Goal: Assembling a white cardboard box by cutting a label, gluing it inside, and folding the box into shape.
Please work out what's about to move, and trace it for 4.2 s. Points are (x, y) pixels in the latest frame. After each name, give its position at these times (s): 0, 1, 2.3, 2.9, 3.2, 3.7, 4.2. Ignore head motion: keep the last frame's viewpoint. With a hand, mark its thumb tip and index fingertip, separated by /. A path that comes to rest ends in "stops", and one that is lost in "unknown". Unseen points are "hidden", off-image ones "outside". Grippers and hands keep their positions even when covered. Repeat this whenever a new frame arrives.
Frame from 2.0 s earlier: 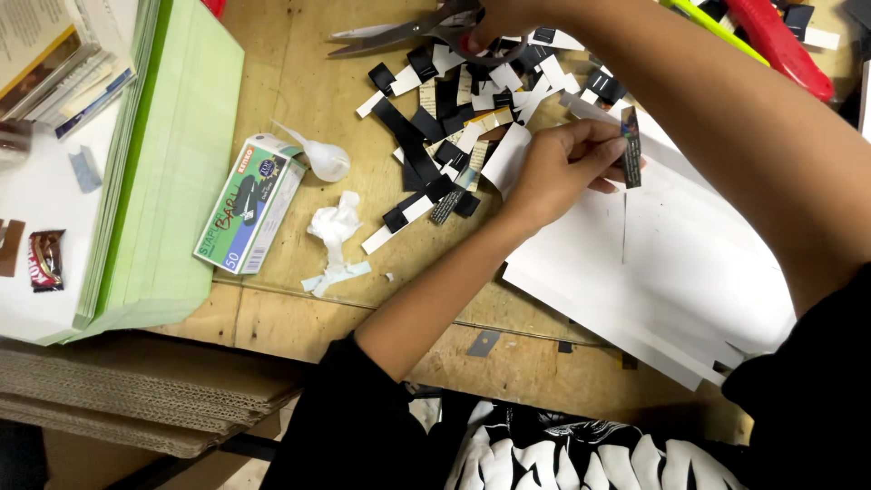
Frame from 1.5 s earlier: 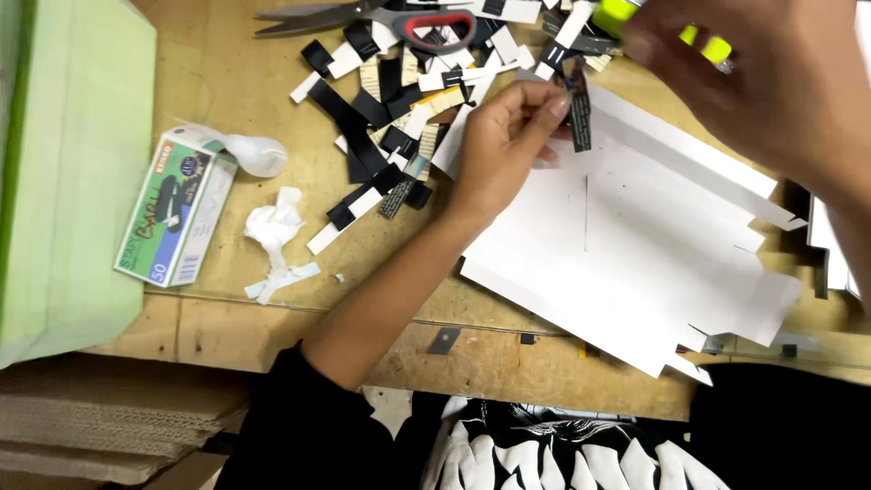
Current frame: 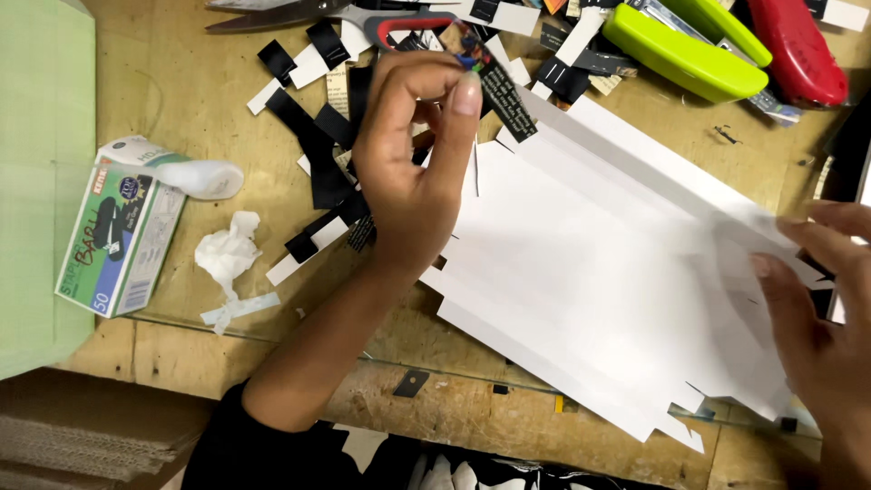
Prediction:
printed label strip with black ribbon loop: (490, 82) (664, 186) (624, 194) (641, 214) (635, 213) (649, 208) (640, 215)
left hand: (465, 91)/(472, 107) (565, 208)/(587, 183) (601, 222)/(609, 211) (617, 244)/(620, 237) (610, 236)/(608, 235) (613, 230)/(613, 221) (606, 231)/(605, 221)
right hand: (756, 261)/(785, 219) (650, 209)/(652, 207) (631, 218)/(647, 196) (651, 217)/(680, 205) (635, 230)/(645, 200) (644, 218)/(641, 211) (613, 244)/(635, 237)

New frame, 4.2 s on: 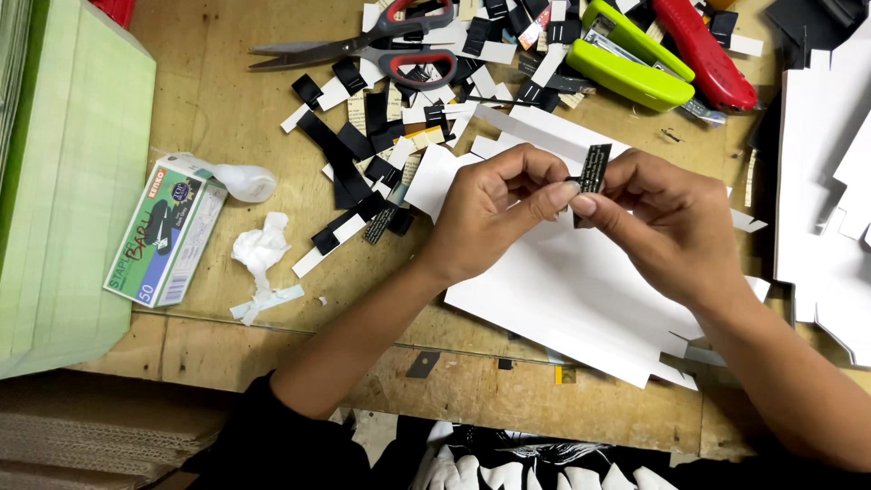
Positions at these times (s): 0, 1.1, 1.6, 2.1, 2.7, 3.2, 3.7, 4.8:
grey and red scissors: (361, 48) (361, 48) (361, 48) (361, 48) (355, 45) (378, 17) (480, 66) (477, 99)
printed label strip with black ribbon loop: (591, 184) (599, 211) (561, 171) (483, 125) (382, 54) (405, 57) (392, 59) (389, 57)
left hand: (565, 192)/(565, 189) (575, 216)/(582, 195) (546, 174)/(535, 172) (483, 130)/(477, 130) (379, 62)/(391, 69) (402, 63)/(410, 75) (391, 68)/(396, 77) (384, 66)/(401, 74)
right hand: (575, 212)/(592, 206) (608, 201)/(576, 202) (590, 187)/(577, 195) (433, 38)/(403, 23) (424, 42)/(380, 13) (433, 31)/outside (537, 149)/(500, 108) (503, 167)/(484, 124)

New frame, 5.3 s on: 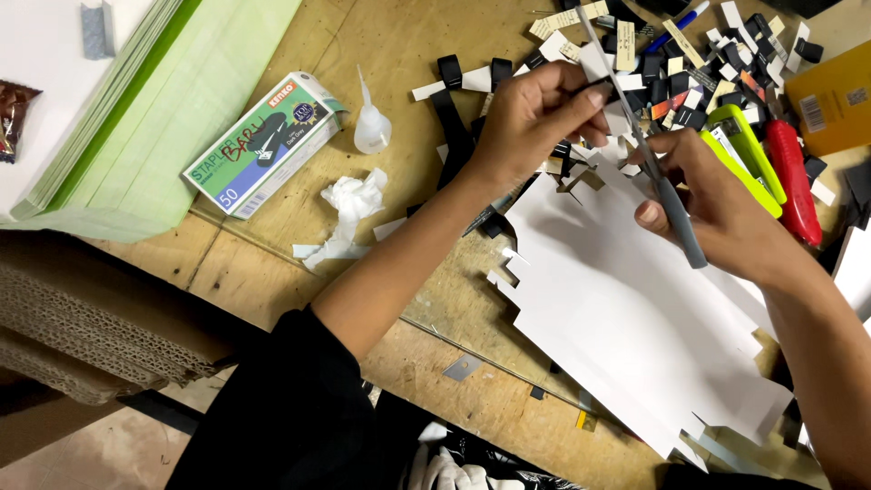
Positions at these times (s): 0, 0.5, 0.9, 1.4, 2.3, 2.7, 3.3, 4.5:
grey and red scissors: (640, 142) (645, 133) (645, 142) (640, 147) (644, 166) (643, 163) (643, 145) (643, 144)
printed label strip with black ribbon loop: (604, 88) (605, 80) (620, 107) (605, 79) (611, 101) (614, 106) (625, 122) (627, 125)
left hand: (599, 93)/(598, 96) (602, 84)/(597, 102) (614, 113)/(615, 114) (600, 90)/(589, 97) (607, 109)/(608, 110) (610, 114)/(606, 119) (621, 127)/(608, 133) (625, 130)/(625, 126)
right hand: (638, 209)/(636, 164) (644, 196)/(630, 165) (643, 209)/(650, 184) (650, 220)/(626, 191) (633, 228)/(642, 198) (632, 227)/(638, 198) (631, 217)/(634, 200) (628, 216)/(645, 199)

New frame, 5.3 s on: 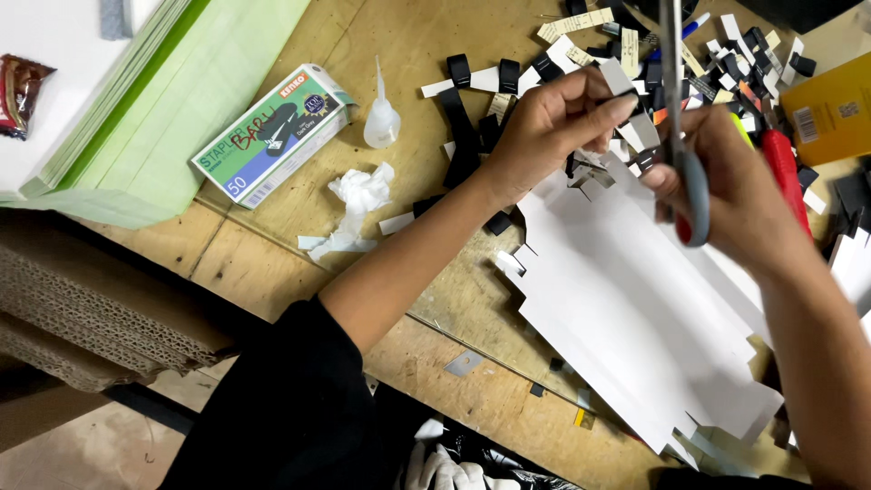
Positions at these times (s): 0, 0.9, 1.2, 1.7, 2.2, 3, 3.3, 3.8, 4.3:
grey and red scissors: (675, 116) (637, 73) (622, 91) (608, 118) stops
printed label strip with black ribbon loop: (630, 105) (633, 94) (631, 102) (603, 119) (642, 113) (631, 132) (651, 138) (672, 146) (688, 232)
left hand: (625, 113)/(612, 116) (610, 97)/(614, 91) (610, 110)/(612, 74) (586, 118)/(590, 98) (616, 108)/(633, 83) (632, 134)/(632, 114) (644, 138)/(642, 128) (656, 152)/(650, 148) (617, 166)/(583, 177)
right hand: (647, 177)/(669, 147) (649, 120)/(638, 65) (686, 123)/(648, 104) (643, 166)/(653, 150) (655, 124)/(651, 141) (637, 150)/(644, 146) (656, 145)/(663, 140) (664, 150)/(673, 164) (702, 237)/(709, 240)

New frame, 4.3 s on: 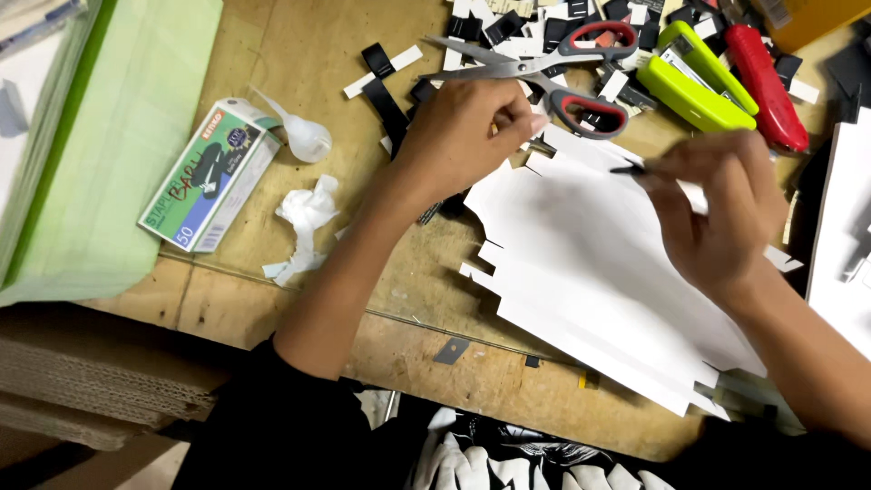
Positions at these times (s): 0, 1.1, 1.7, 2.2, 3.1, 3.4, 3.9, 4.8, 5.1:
printed label strip with black ribbon loop: (634, 170) (521, 219) (507, 222) (508, 227) (504, 225) (501, 222) (503, 221) stops
white cardboard box blank: (626, 265) (564, 246) (552, 233) (547, 231) (583, 249) (588, 235) (598, 242) (602, 256) (604, 255)
left hand: (543, 119)/(513, 139) (496, 180)/(489, 169) (472, 208)/(507, 150) (467, 202)/(492, 155) (481, 163)/(492, 132) (481, 179)/(493, 161) (481, 203)/(491, 211) (486, 191)/(491, 216) (501, 199)/(496, 217)
right hand: (648, 173)/(659, 173) (528, 230)/(531, 222) (511, 225)/(512, 228) (512, 241)/(504, 223) (527, 296)/(507, 230) (519, 290)/(504, 222) stops

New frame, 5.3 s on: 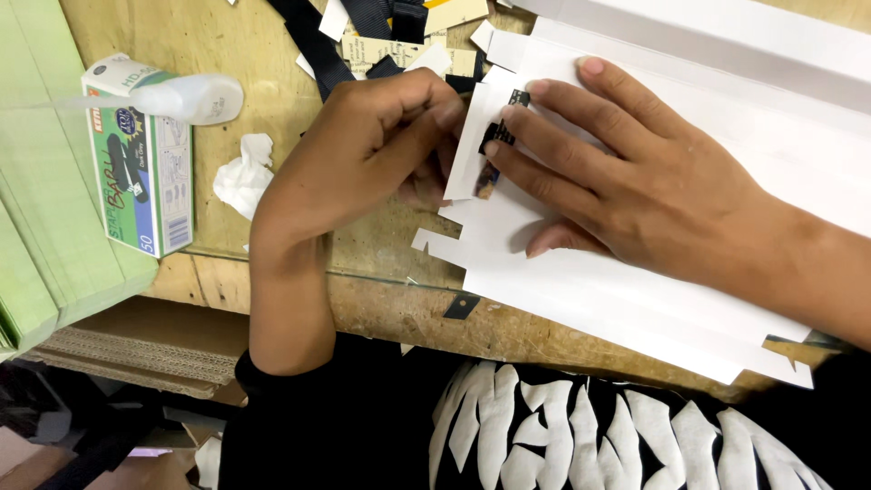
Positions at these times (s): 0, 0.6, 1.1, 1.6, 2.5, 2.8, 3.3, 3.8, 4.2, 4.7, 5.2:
printed label strip with black ribbon loop: (501, 144) (498, 144) (496, 143) (499, 149) (474, 146) (473, 148) (466, 148) (449, 157) (455, 154) (464, 163) (480, 155)
white cardboard box blank: (657, 181) (662, 186) (665, 185) (672, 186) (665, 186) (664, 186) (648, 186) (589, 197) (558, 190) (561, 198) (571, 194)
left hand: (453, 112)/(454, 145) (467, 141)/(469, 146) (453, 135)/(465, 152) (467, 160)/(460, 156) (433, 161)/(428, 159) (429, 155)/(418, 156) (371, 44)/(382, 64) (434, 138)/(414, 135) (435, 140)/(428, 131) (426, 120)/(436, 120) (433, 105)/(443, 113)
right hand: (516, 244)/(497, 146) (537, 245)/(492, 148) (526, 238)/(489, 147) (519, 225)/(507, 154) (525, 251)/(482, 157) (510, 257)/(465, 166) (497, 259)/(461, 146) (478, 256)/(443, 151) (486, 264)/(454, 149) (463, 137)/(451, 140) (484, 136)/(467, 134)

